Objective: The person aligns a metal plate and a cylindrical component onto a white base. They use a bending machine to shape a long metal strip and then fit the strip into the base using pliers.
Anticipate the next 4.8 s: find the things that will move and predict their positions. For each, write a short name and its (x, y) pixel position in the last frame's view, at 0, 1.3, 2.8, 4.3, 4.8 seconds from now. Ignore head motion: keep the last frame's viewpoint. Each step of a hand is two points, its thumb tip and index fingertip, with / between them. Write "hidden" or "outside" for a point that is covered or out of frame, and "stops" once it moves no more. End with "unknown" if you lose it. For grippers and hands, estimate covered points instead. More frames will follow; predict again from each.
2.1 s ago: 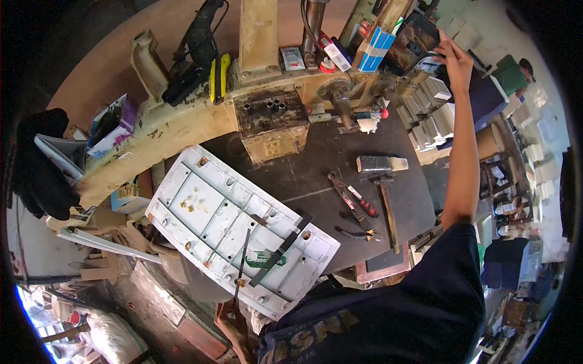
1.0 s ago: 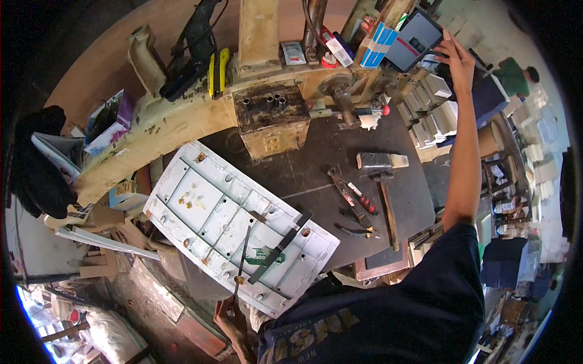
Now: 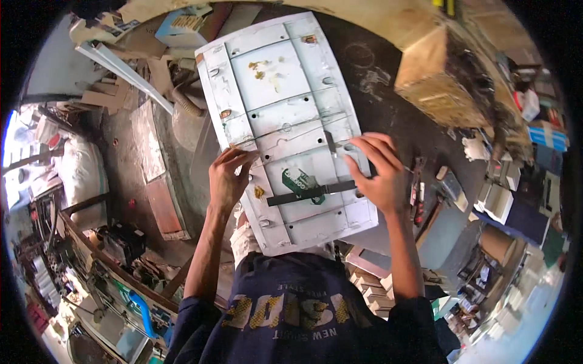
small flat metal plate: (330, 142) (330, 142) (330, 142) (312, 115) hidden
left hand: (250, 160)/(257, 151) (256, 150)/(267, 135) (266, 142)/(277, 131) (267, 149)/(279, 132) (269, 148)/(281, 131)
right hand: (350, 156)/(353, 140) (329, 130)/(315, 121) (361, 137)/(362, 127) (329, 118)/(318, 111) (328, 121)/(318, 115)

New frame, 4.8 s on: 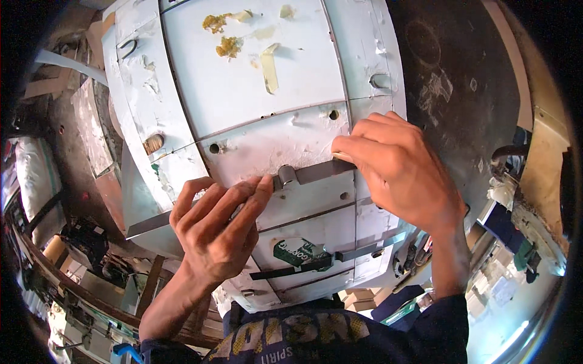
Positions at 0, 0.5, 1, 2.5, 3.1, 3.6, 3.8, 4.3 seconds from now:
long metal strip with a round loop: (274, 181) (277, 181) (263, 184) (249, 190) (225, 197) (221, 200) (222, 202) (224, 179)
left hand: (244, 204)/(269, 177) (241, 202)/(272, 178) (253, 208)/(276, 181) (194, 221)/(200, 200) (192, 224)/(201, 199) (192, 222)/(199, 201) (194, 218)/(203, 202) (174, 203)/(183, 193)
right hand: (358, 156)/(343, 144) (383, 172)/(359, 164) (373, 174)/(355, 157) (377, 174)/(353, 157) (240, 182)/(210, 166) (233, 191)/(203, 184) (236, 190)/(208, 184) (267, 249)/(262, 237)

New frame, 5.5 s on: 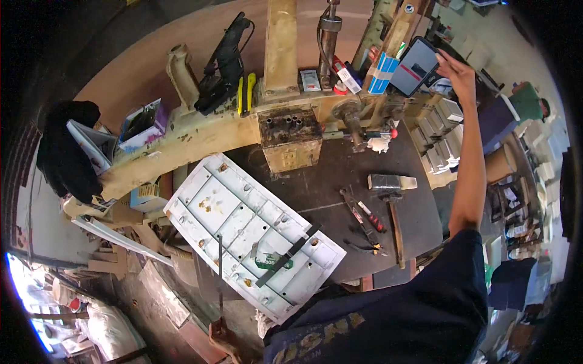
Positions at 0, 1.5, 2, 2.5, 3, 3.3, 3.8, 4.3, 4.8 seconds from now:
long metal strip with a round loop: (220, 273) (108, 362) outside outside outside outside outside outside outside
left hand: (222, 319)/(223, 323) outside outside outside outside outside outside outside outside
right hand: (439, 57)/(438, 50) outside outside unknown

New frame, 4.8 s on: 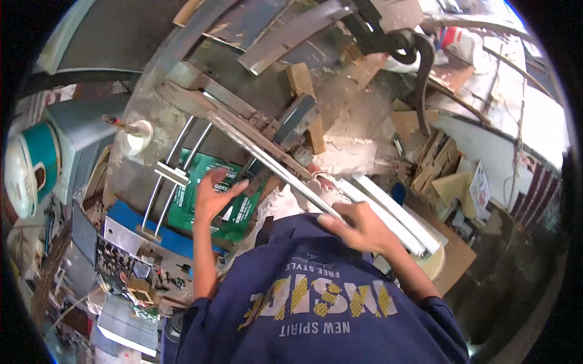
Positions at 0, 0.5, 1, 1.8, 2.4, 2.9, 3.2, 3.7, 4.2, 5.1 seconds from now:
long metal strip with a round loop: (281, 135) (272, 143) (269, 139) (307, 108) (307, 111) (306, 112) (306, 103) (310, 109) (285, 121) (311, 211)
steel machine lever handle: (276, 167) (297, 180) (297, 180) (284, 206) (272, 205) (271, 200) (276, 177) (278, 161) (319, 186) (319, 186)
left hand: (244, 184)/(226, 171) (230, 196)/(225, 197) (226, 192)/(224, 193) (262, 158)/(245, 168) (265, 160)/(243, 172) (263, 163)/(243, 173) (261, 159)/(250, 154) (265, 160)/(245, 165) (249, 172)/(250, 166) outside
right hand: (330, 203)/(331, 202) (315, 96)/(317, 94) (307, 85)/(308, 84) (332, 285)/(361, 277) (331, 273)/(361, 276) (332, 272)/(358, 272) (337, 235)/(344, 227) (323, 206)/(325, 200) (317, 82)/(316, 83) (436, 10)/(424, 6)

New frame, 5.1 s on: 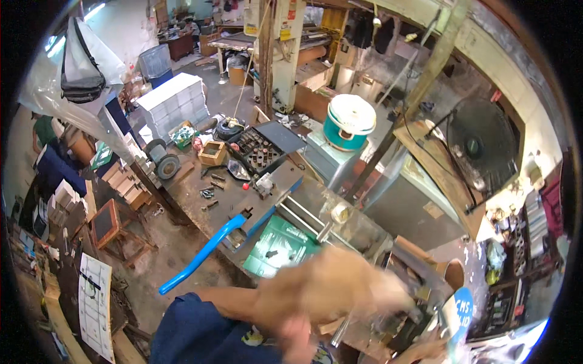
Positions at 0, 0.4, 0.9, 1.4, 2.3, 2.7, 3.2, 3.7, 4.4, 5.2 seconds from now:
long metal strip with a round loop: (346, 298) (358, 292) (190, 236) (75, 252) (87, 286) stops
right hand: (446, 334)/(443, 334) (386, 327)/(388, 320) (201, 246)/(208, 236) (70, 252)/(67, 250) (108, 243)/(109, 243) (127, 220)/(129, 219) (90, 232)/(91, 232) (32, 244)/(32, 241) (33, 246)/(31, 240) (28, 215)/(29, 221)

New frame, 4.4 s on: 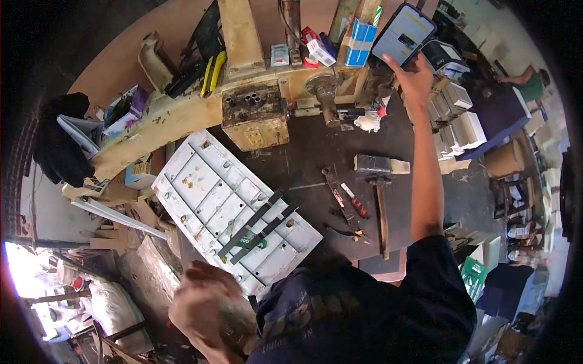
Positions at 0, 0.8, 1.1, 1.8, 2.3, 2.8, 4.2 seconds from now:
long metal strip with a round loop: (251, 224) (251, 224) (251, 224) (251, 224) (255, 224) (240, 231) (220, 220)
left hand: (241, 328)/(229, 295) (264, 322)/(246, 281) (230, 324)/(211, 289) (171, 240)/(160, 235) (254, 227)/(246, 223) (245, 229)/(233, 237) (207, 235)/(204, 230)
right hand: (386, 57)/(404, 52) (467, 81)/(449, 71) unknown

